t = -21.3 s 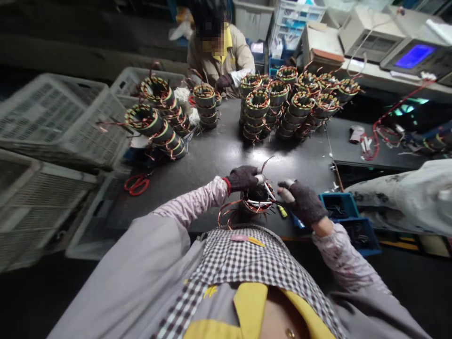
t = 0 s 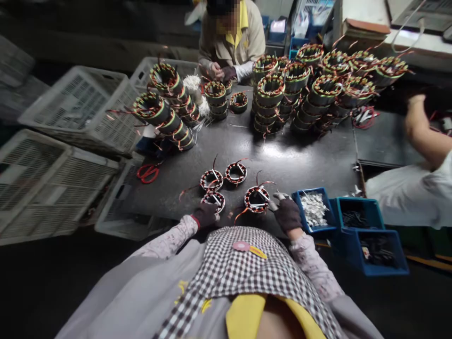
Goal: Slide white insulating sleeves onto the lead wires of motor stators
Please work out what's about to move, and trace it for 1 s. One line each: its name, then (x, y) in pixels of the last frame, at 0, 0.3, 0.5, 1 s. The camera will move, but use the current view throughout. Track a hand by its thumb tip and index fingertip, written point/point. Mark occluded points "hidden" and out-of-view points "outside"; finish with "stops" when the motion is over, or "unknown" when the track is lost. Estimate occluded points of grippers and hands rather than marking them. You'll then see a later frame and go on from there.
motor stator with red leads and white sleeves: (213, 202) (206, 181) stops
left hand: (217, 215)/(218, 209) (236, 200)/(238, 192) (258, 209)/(256, 201) (263, 207)/(252, 201)
right hand: (270, 200)/(271, 195) (264, 195)/(262, 192) (259, 191)/(260, 190) (258, 183)/(260, 189)

